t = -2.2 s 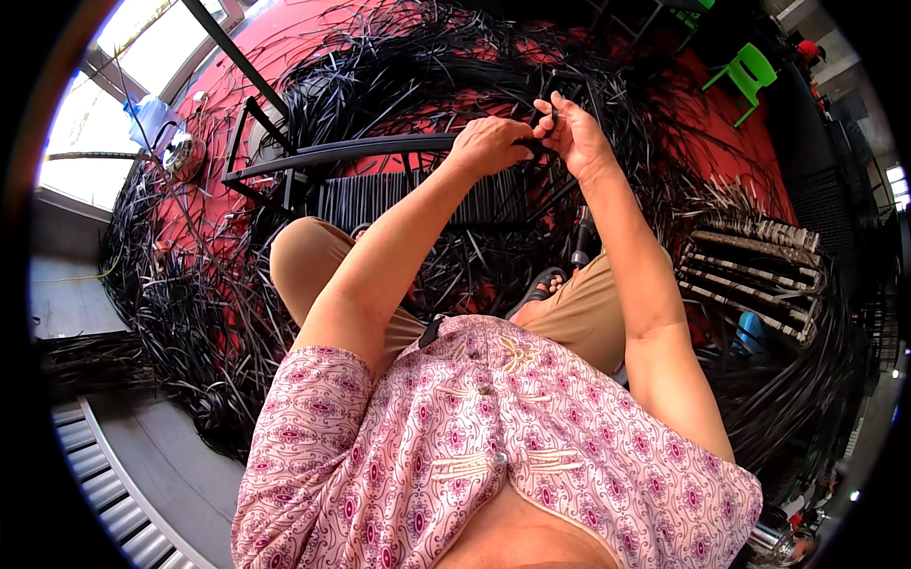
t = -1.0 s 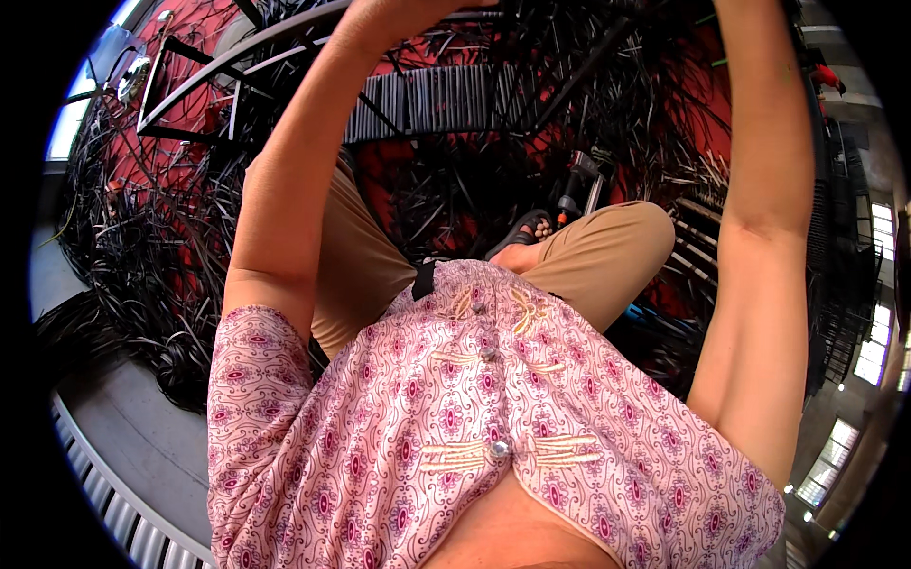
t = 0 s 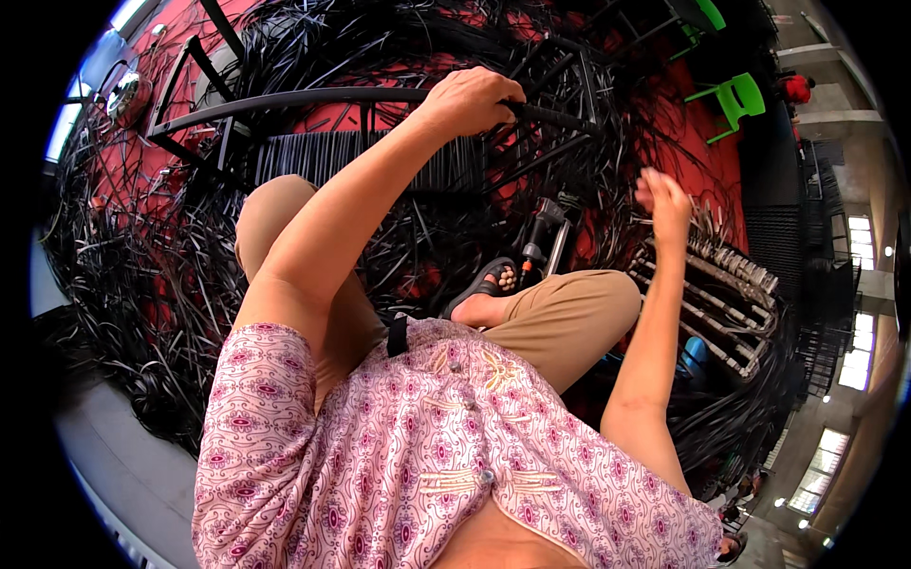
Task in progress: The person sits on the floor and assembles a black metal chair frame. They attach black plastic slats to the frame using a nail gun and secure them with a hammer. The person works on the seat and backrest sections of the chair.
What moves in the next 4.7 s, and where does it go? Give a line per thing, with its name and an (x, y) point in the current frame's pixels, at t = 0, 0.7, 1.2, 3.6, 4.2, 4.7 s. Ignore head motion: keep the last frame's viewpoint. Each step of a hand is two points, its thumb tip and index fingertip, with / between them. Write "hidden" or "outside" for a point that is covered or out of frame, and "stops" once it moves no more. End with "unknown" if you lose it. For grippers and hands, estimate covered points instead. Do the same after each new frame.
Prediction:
black plastic strip: hidden (519, 122) (505, 139) hidden (520, 94) (525, 125)
right hand: (651, 175)/(642, 182) (526, 125)/(509, 132) (513, 139)/(496, 145) unknown

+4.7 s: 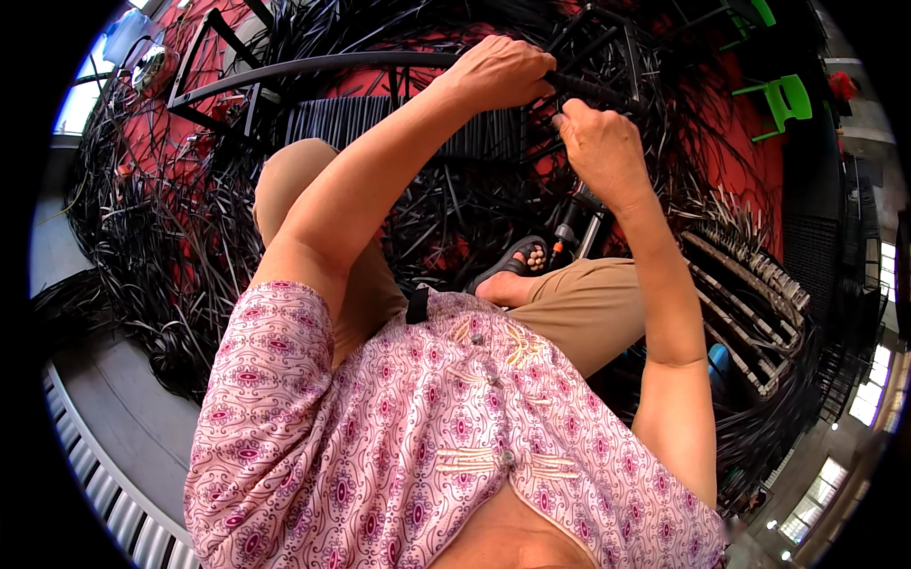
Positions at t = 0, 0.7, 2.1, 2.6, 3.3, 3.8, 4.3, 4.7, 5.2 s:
black metal chair frame: (399, 92) (399, 97) (424, 103) (423, 99) (503, 128) (503, 136) (495, 138) (497, 131) (478, 114)
black plastic strip: (558, 102) (593, 97) hidden hidden hidden hidden hidden hidden hidden
black plastic strip: hidden hidden hidden hidden hidden hidden (683, 385) (710, 352) (686, 203)
left hand: (540, 86)/(541, 69) (532, 89)/(539, 69) (580, 80)/(576, 76) (580, 81)/(570, 76) (567, 77)/(564, 55) (568, 80)/(561, 56) (570, 86)/(564, 62) (568, 85)/(564, 60) (568, 103)/(576, 73)
right hand: (558, 117)/(572, 124) (609, 98)/(618, 98) unknown

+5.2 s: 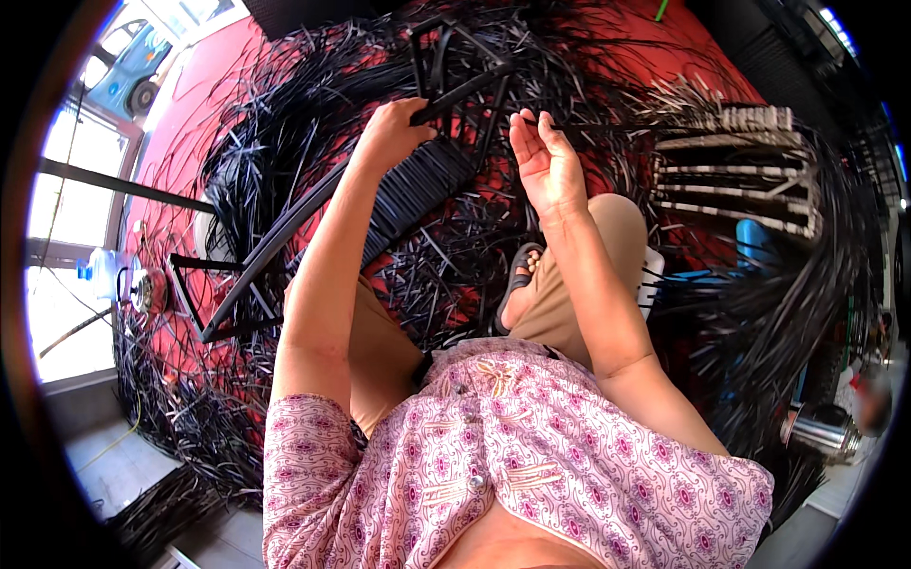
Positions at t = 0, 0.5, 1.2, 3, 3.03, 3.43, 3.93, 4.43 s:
black metal chair frame: (377, 192) (374, 186) (378, 184) (384, 182) (382, 179) (362, 162) (340, 141) (332, 130)
black plastic strip: (584, 128) (486, 131) (473, 139) (438, 110) (437, 106) (404, 85) (369, 60) (356, 46)
left hand: (433, 132)/(424, 103) (443, 125)/(427, 112) (440, 125)/(425, 120) (429, 102)/(418, 102) (428, 100)/(417, 101) (402, 79)/(392, 80) (360, 58)/(360, 55) (347, 46)/(350, 46)
right hand: (548, 120)/(542, 118) (495, 127)/(485, 124) (474, 135)/(474, 121) (441, 111)/(452, 105) (442, 109)/(452, 103) (404, 88)/(409, 88) (375, 62)/(373, 67) (364, 50)/(362, 57)

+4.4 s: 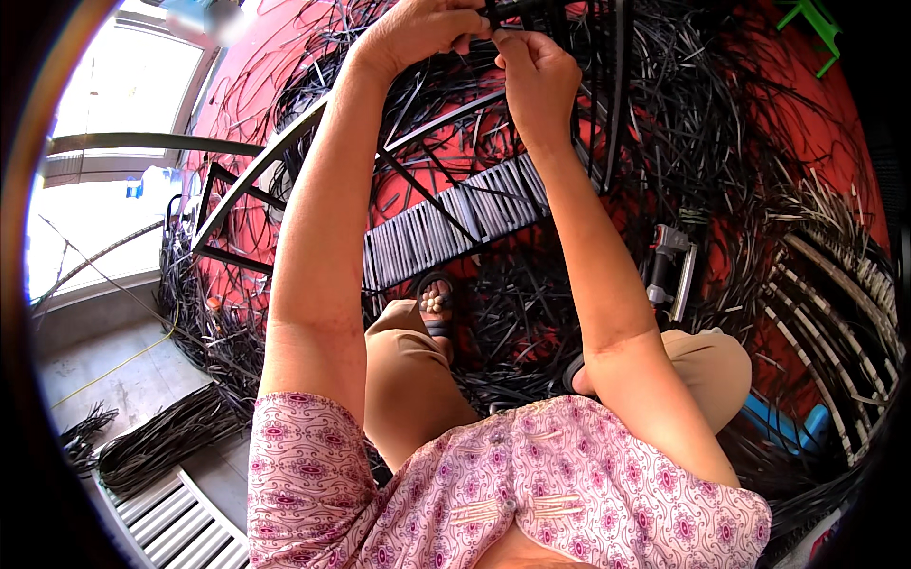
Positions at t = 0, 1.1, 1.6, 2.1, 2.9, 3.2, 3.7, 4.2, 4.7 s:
black metal chair frame: (434, 156) (467, 169) (482, 173) (457, 155) (445, 161) (439, 159) (435, 161) (439, 163) (450, 159)
grey nail gun: (670, 265) (670, 265) (669, 255) (681, 250) (607, 124) (580, 121) (572, 118) (628, 111) (685, 213)
black plastic strip: (492, 26) hidden hidden (501, 31) (510, 41) (504, 39) (503, 37) (509, 51) (524, 53)
left hand: (478, 23)/(482, 21) (467, 12)/(466, 8) (446, 25)/(449, 23) (496, 32)/(484, 21) (498, 34)/(486, 20) (495, 34)/(483, 22) (497, 33)/(478, 34) (498, 38)/(486, 24) (524, 60)/(491, 46)
right hand: (505, 38)/(499, 45) (669, 36)/(675, 47) (652, 266)/(671, 260) (671, 271)/(689, 266) (617, 171)/(628, 99) (611, 148)/(606, 87) (611, 146)/(599, 84) (641, 161)/(650, 105) (688, 239)/(700, 215)

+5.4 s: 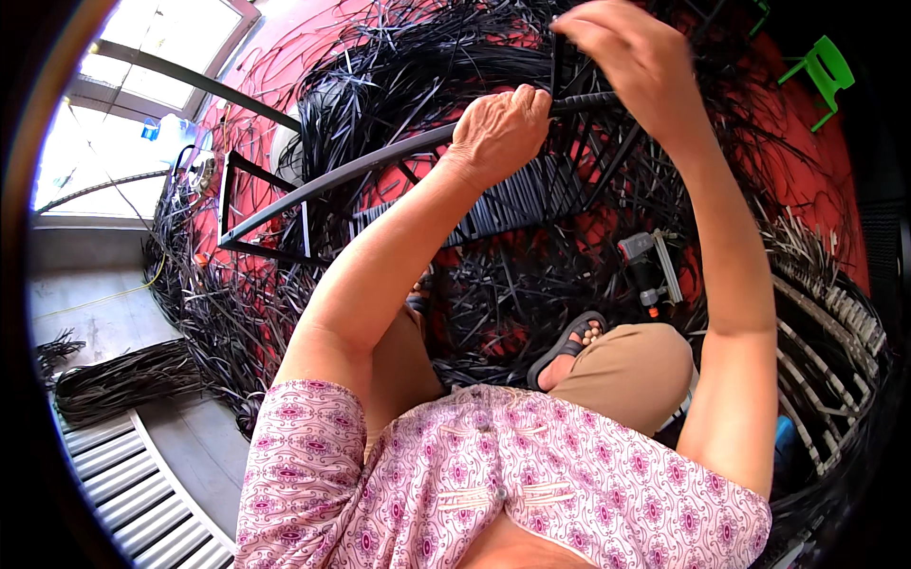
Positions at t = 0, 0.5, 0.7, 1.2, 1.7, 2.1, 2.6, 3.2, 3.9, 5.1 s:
black metal chair frame: (434, 178) (424, 209) (431, 203) (428, 198) (435, 192) (455, 155) (455, 157) (456, 158) (434, 115) (405, 213)
black plastic strip: (555, 57) (526, 70) (513, 78) (485, 96) (568, 164) (563, 158) (536, 152) (535, 97) (508, 89) (505, 160)
left hand: (546, 122)/(536, 104) (557, 162)/(553, 147) (566, 157)/(559, 145) (568, 145)/(555, 125) (557, 130)/(552, 107) (541, 49)/(521, 43) unknown
right hand: (588, 30)/(573, 25) (495, 18)/(499, 36) unknown

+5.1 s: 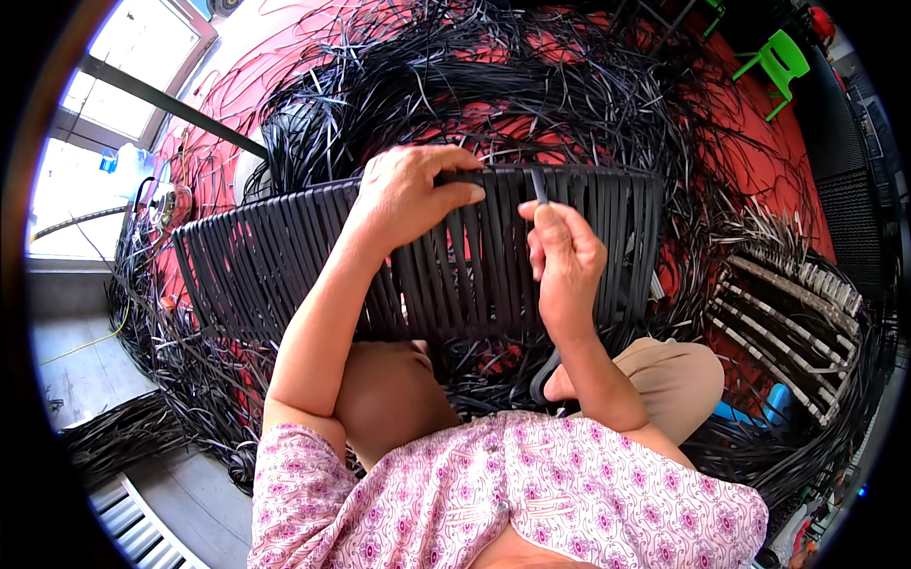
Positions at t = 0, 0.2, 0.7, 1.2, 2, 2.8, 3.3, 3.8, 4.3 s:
black metal chair frame: (427, 249) (433, 236) (463, 208) (439, 232) (414, 195) (448, 137) (457, 115) (449, 100) (444, 96)
black plastic strip: (539, 189) (539, 196) (535, 220) (533, 191) (527, 200) (523, 215) (535, 245) (522, 66) (532, 56)
left hand: (472, 195)/(467, 167) (474, 204)/(470, 174) (469, 223)/(471, 185) (473, 177)/(467, 150) (532, 203)/(526, 159) (541, 70)/(528, 53) (526, 34)/(521, 27) (536, 30)/(524, 19) (522, 37)/(516, 19)
right hand: (544, 209)/(523, 214) (539, 223)/(522, 229) (530, 254)/(521, 259) (536, 230)/(518, 238) (527, 209)/(510, 220) (527, 270)/(512, 277) (551, 266)/(543, 268) (520, 66)/(527, 58) (535, 65)/(525, 69)

